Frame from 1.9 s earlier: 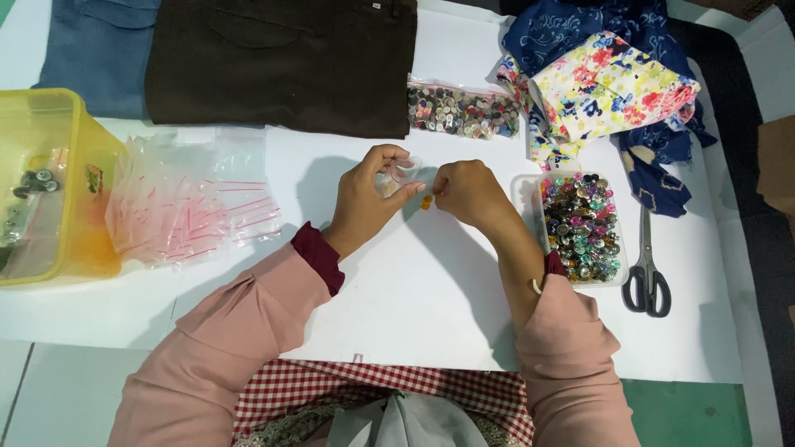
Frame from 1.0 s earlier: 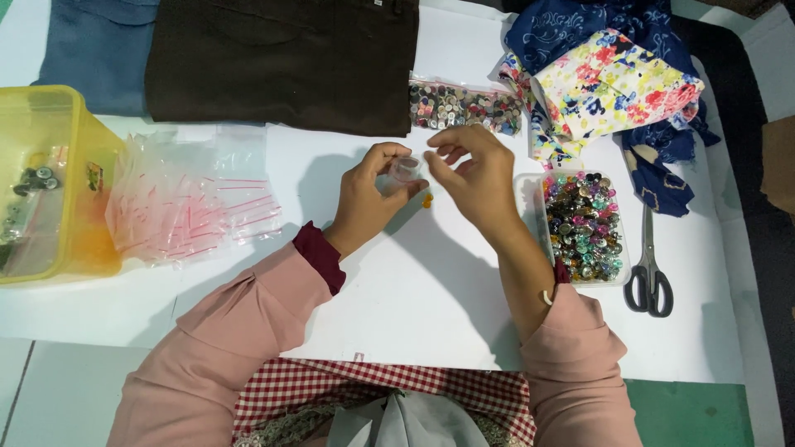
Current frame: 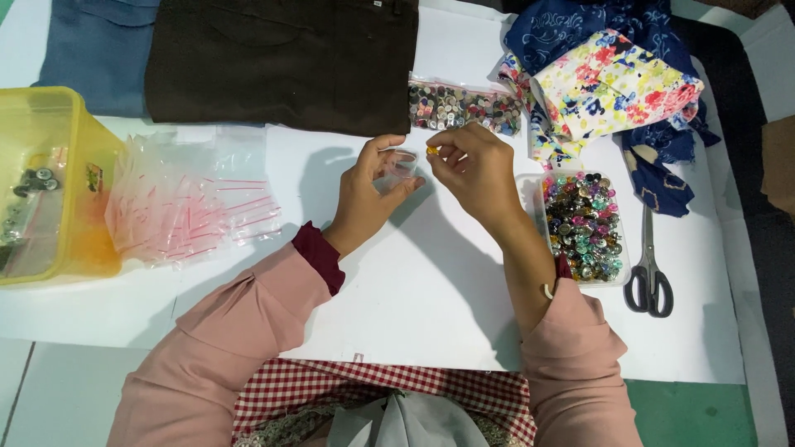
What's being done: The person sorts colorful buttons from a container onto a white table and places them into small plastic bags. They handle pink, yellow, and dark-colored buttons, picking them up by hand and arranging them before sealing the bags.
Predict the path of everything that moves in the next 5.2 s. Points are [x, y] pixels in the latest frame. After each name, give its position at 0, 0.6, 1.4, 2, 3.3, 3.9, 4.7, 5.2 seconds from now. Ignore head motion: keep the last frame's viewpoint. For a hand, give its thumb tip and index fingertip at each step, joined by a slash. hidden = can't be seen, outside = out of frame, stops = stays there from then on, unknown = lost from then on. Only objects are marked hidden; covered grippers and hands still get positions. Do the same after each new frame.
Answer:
small clear zip bag: [397, 168] [397, 173] [397, 167] [288, 213] [12, 218] hidden hidden hidden
left hand: [422, 182]/[401, 143] [417, 184]/[402, 147] [418, 183]/[410, 181] [324, 263]/[311, 221] outside [21, 197]/[9, 168] [525, 220]/[532, 212] [558, 232]/[562, 214]
right hand: [434, 157]/[431, 143] [408, 172]/[407, 157] [420, 157]/[418, 153] [300, 186]/[295, 180] [61, 225]/[49, 210] [66, 200]/[69, 197] [576, 232]/[574, 218] [589, 237]/[593, 214]

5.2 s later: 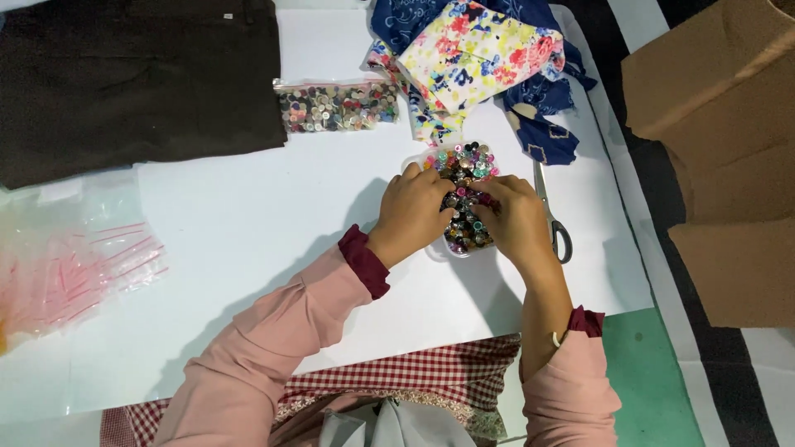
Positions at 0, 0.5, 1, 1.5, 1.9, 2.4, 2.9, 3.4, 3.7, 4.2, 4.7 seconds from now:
dark round button: hidden hidden hidden hidden hidden [411, 194] [341, 178] [321, 176] stops
dark round button: hidden hidden hidden hidden hidden [462, 180] [353, 182] [333, 177] [327, 179] stops
left hand: [448, 209]/[449, 190] [451, 207]/[452, 198] [447, 190]/[451, 189] [449, 191]/[453, 187] [439, 189]/[442, 185] [406, 194]/[409, 189] [338, 180]/[340, 175] [315, 177]/[317, 167] [338, 177]/[345, 165] [435, 185]/[432, 180] [438, 183]/[434, 185]
right hand: [478, 207]/[474, 185] [481, 205]/[473, 186] [470, 197]/[468, 183] [465, 198]/[460, 189] [468, 196]/[466, 192] [468, 186]/[465, 173] [363, 182]/[356, 162] [342, 177]/[335, 157] [408, 163]/[401, 143] [463, 164]/[470, 156] [461, 167]/[466, 160]

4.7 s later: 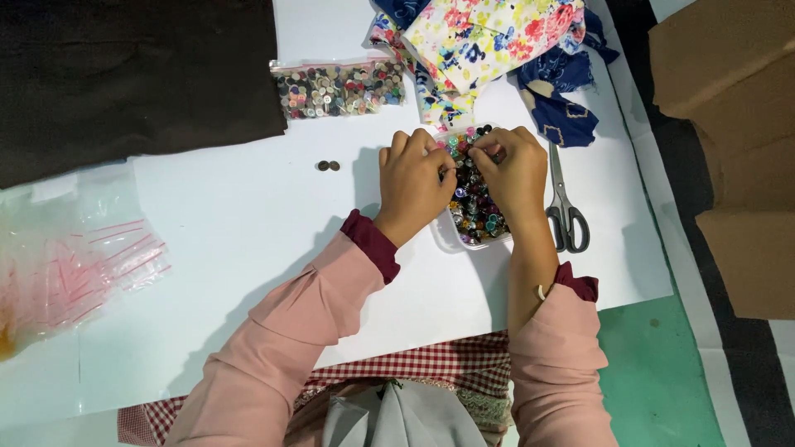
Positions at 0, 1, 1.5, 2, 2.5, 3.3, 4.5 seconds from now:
left hand: [449, 171]/[446, 173] [312, 180]/[311, 183] [308, 174]/[305, 172] [377, 185]/[379, 181] [456, 161]/[459, 152] [452, 157]/[452, 156] [306, 196]/[305, 204]
right hand: [474, 152]/[479, 146] [344, 172]/[340, 170] [356, 161]/[353, 153] [516, 146]/[515, 134] [501, 148]/[505, 136] [499, 137]/[494, 125] [346, 189]/[345, 186]

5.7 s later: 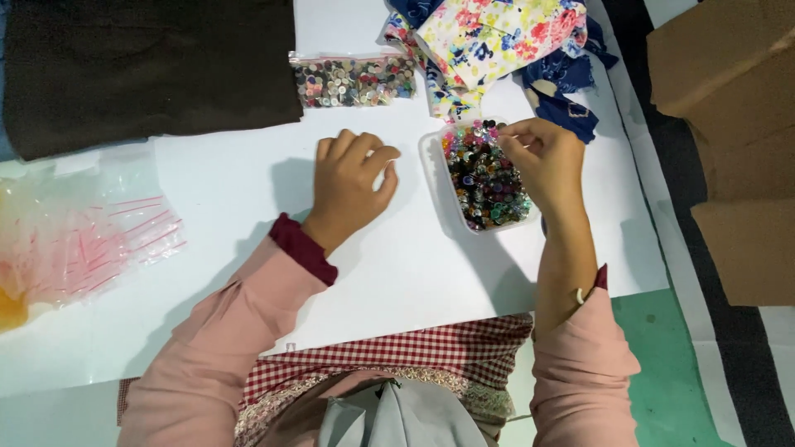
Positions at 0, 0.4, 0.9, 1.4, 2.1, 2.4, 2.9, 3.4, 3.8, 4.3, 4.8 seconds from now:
dark round button: hidden hidden hidden hidden hidden [479, 149] [386, 174] [349, 175] stops
left hand: [387, 162]/[396, 158] [457, 154]/[464, 146] [467, 145]/[471, 135] [466, 150]/[465, 149] [466, 167]/[467, 154] [452, 175]/[453, 160] [351, 195]/[347, 181] [334, 189]/[334, 180] [330, 180]/[327, 172] [182, 216]/[179, 206] [123, 227]/[90, 191]
right hand: [503, 142]/[500, 134] [519, 141]/[511, 125] [509, 138]/[504, 123] [507, 135]/[504, 127] [512, 140]/[515, 138] [481, 151]/[488, 145] [388, 177]/[386, 169] [356, 178]/[355, 172] [361, 167]/[360, 159] [244, 196]/[233, 186] [154, 215]/[124, 192]

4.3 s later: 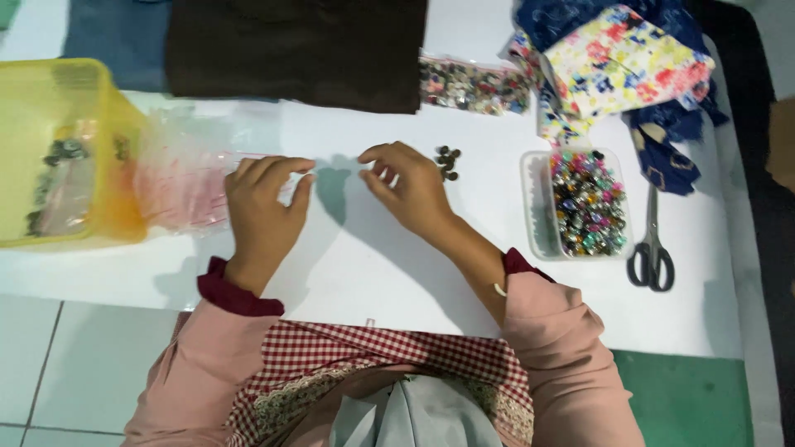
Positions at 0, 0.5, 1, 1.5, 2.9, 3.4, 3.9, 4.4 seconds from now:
small clear zip bag: hidden hidden [260, 167] [273, 163] [436, 149] [432, 152] [424, 142] [422, 144]
left hand: [308, 177]/[313, 168] [248, 176]/[237, 137] [259, 183]/[245, 140] [287, 172]/[263, 134] [431, 159]/[427, 157] [451, 168]/[445, 126] [440, 153]/[429, 120] [442, 155]/[431, 121]
right hand: [365, 172]/[361, 160] [268, 172]/[250, 145] [273, 161]/[256, 148] [292, 152]/[270, 129] [445, 148]/[436, 141] [445, 157]/[434, 143] [470, 146]/[454, 135] [462, 154]/[450, 146]

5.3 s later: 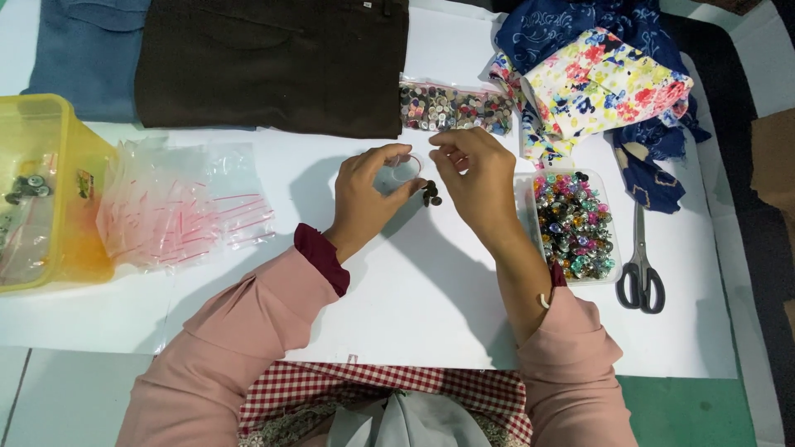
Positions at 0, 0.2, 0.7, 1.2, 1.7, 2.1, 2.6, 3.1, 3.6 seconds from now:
right hand: [438, 153]/[433, 140] [436, 174]/[431, 163] [436, 184]/[427, 177] [425, 161]/[423, 146] [428, 160]/[427, 144] [435, 189]/[434, 179] [435, 187]/[431, 179] [409, 159]/[410, 148] [418, 156]/[415, 154]

